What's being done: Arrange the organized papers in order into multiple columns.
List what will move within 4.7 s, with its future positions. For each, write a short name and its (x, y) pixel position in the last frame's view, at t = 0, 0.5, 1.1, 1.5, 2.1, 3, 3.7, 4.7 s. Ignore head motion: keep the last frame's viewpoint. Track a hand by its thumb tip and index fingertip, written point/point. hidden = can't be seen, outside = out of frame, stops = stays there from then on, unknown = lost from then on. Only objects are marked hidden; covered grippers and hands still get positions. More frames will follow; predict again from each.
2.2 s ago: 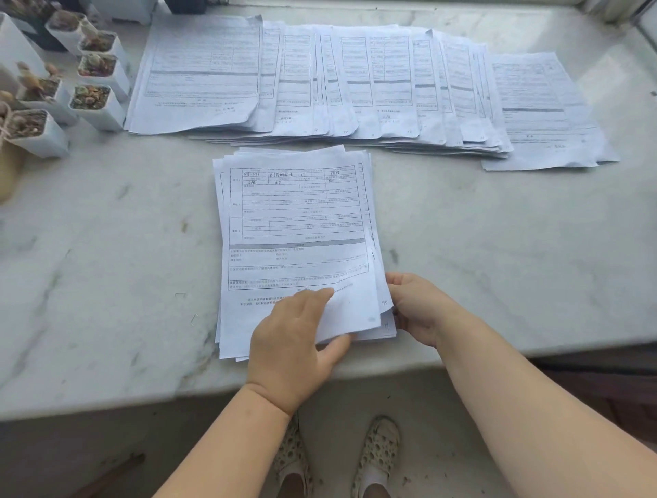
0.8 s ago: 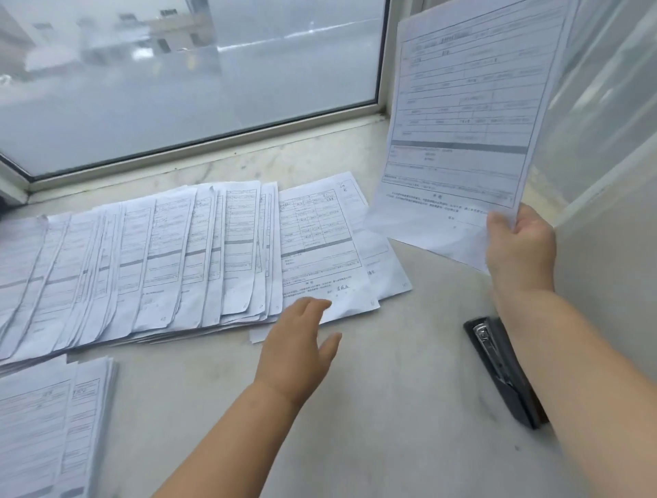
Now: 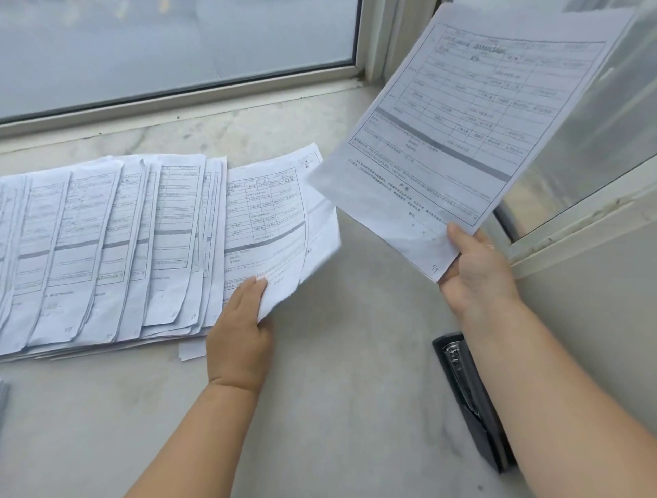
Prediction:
printed form sheets: (467, 133) (458, 130) (361, 180) (309, 230) (322, 230) (316, 230) (294, 241) hidden
left hand: (253, 308)/(262, 275) (286, 324)/(283, 299) (166, 313)/(191, 326) (263, 293)/(272, 270) (281, 302)/(289, 280) (298, 295)/(293, 284) (126, 443)/(156, 411) outside
right hand: (443, 226)/(442, 211) (458, 208)/(452, 199) (413, 234)/(403, 219) (334, 260)/(323, 255) (324, 259)/(344, 264) (328, 234)/(368, 250) (228, 445)/(221, 458) outside

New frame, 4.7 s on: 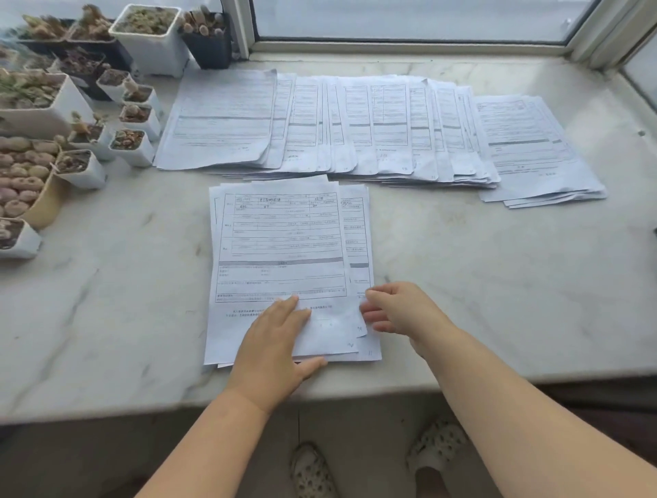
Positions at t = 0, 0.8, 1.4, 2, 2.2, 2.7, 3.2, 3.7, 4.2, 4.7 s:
printed form sheets: (282, 267) (265, 267) (601, 150) (586, 104) (568, 113) (512, 130) (514, 144) stops
printed form sheets: hidden (318, 244) (318, 244) (318, 244) (318, 244) (318, 244) (318, 244) (318, 244) (318, 244) (302, 269)
fanned row of printed forms: (334, 125) (334, 125) (334, 125) (334, 125) (335, 139) (330, 137) (336, 127) stops
left hand: (326, 356)/(310, 305) (337, 357)/(317, 313) (507, 190)/(485, 173) (497, 174)/(463, 145) (483, 174)/(465, 146) (448, 142)/(449, 135) (513, 153)/(498, 162) (347, 298)/(357, 284) (345, 357)/(341, 332) (332, 337)/(326, 345)
right hand: (369, 295)/(362, 298) (336, 288)/(340, 292) outside/(647, 174) (623, 144)/(623, 134) (614, 142)/(608, 142) (561, 150)/(552, 150) (632, 140)/(622, 141) (422, 291)/(419, 292) (371, 343)/(377, 326) (364, 332)/(372, 314)

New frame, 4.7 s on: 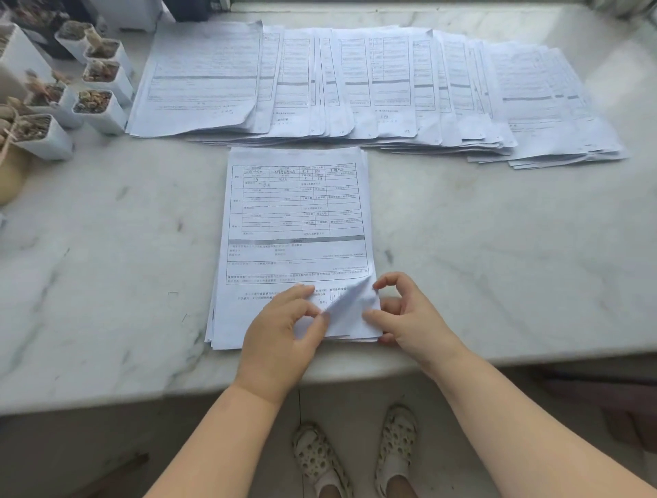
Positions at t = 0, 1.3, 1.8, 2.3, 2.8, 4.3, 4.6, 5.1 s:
printed form sheets: (296, 244) (295, 243) (296, 243) (297, 241) (294, 243) (313, 32) (307, 47) (285, 24)
left hand: (329, 317)/(323, 326) (316, 299)/(310, 315) (319, 314)/(306, 324) (321, 296)/(308, 315) (300, 292)/(284, 314) (282, 131)/(254, 107) (247, 109)/(249, 90) (277, 125)/(258, 90)
right hand: (364, 312)/(373, 291) (364, 315)/(349, 293) (349, 294)/(346, 291) (356, 296)/(369, 282) (369, 284)/(366, 288) (321, 80)/(319, 76) (325, 92)/(323, 78) (306, 75)/(302, 60)

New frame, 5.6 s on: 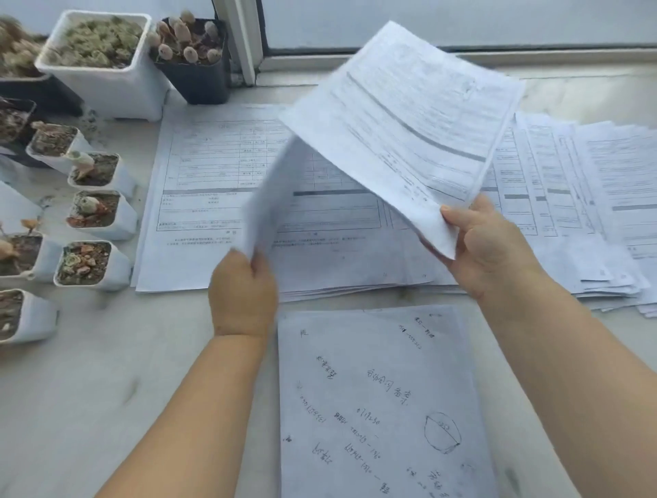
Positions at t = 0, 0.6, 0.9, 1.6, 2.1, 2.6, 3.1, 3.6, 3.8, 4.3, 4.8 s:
printed form sheets: (411, 128) (346, 209) (371, 203) (368, 199) (369, 199) hidden hidden hidden hidden hidden hidden
sheet with handwritten scribbles: (380, 421) (380, 421) (380, 421) (380, 421) (380, 421) (380, 421) (380, 421) (364, 414) (359, 415) (363, 425) (360, 420)
fanned row of printed forms: (395, 216) (395, 193) (399, 193) (396, 195) (400, 195) (389, 188) stops
left hand: (252, 248)/(252, 249) (272, 264)/(291, 222) (295, 279)/(312, 243) (344, 269)/(334, 252) (340, 257)/(344, 257) (368, 398)/(374, 364) outside outside outside outside outside
right hand: (434, 213)/(435, 182) (365, 233)/(350, 222) (371, 240)/(367, 242) (354, 234)/(370, 243) (368, 215)/(370, 245) (502, 369)/(511, 397) outside outside outside outside outside

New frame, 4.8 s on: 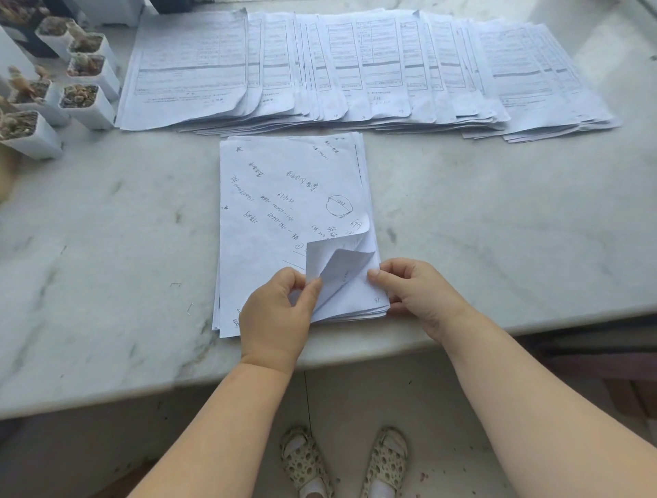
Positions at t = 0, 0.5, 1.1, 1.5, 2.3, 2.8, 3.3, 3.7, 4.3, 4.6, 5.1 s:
sheet with handwritten scribbles: (293, 228) (296, 230) (296, 230) (337, 147) outside outside outside (514, 30) (500, 79) stops
fanned row of printed forms: (316, 70) (316, 70) (316, 70) (316, 70) (316, 70) (337, 75) (323, 87) (310, 84) (319, 74) stops
left hand: (316, 279)/(305, 300) (319, 286)/(314, 298) (326, 295)/(329, 302) (317, 244)/(323, 214) (493, 117)/(471, 101) (485, 102)/(495, 95) (430, 135)/(458, 82) (410, 47)/(378, 68) (451, 122)/(459, 103) (436, 136)/(452, 127) (358, 285)/(362, 274)
right hand: (366, 273)/(367, 280) (364, 276)/(368, 284) (367, 225)/(368, 268) (430, 218)/(430, 226) (551, 54)/(550, 47) (536, 57)/(537, 49) (533, 66)/(534, 57) (553, 76)/(545, 70) (570, 89)/(561, 84) (503, 199)/(505, 196) (418, 296)/(419, 289)

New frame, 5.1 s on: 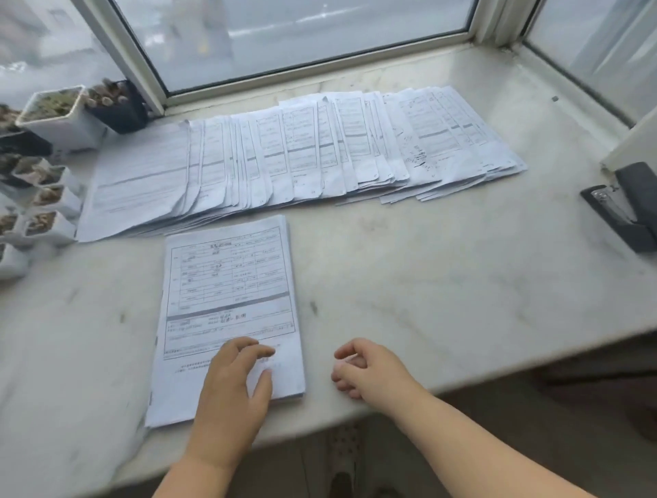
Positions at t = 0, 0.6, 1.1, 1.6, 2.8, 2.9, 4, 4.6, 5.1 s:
printed form sheets: (226, 313) (226, 313) (251, 299) (252, 298) (439, 69) (429, 59) (345, 124) (350, 123) (355, 109)
left hand: (268, 370)/(275, 356) (270, 400)/(263, 380) (245, 382)/(259, 376) (236, 375)/(246, 387) (299, 202)/(301, 188) (326, 199)/(319, 181) (293, 171)/(302, 170) (312, 193)/(308, 179) (248, 168)/(240, 156)
right hand: (335, 368)/(334, 362) (294, 369)/(293, 370) (288, 369)/(287, 374) (283, 359)/(300, 357) (399, 131)/(395, 124) (393, 118)/(389, 113) (342, 153)/(339, 145) (342, 154)/(339, 145) (360, 145)/(351, 138)

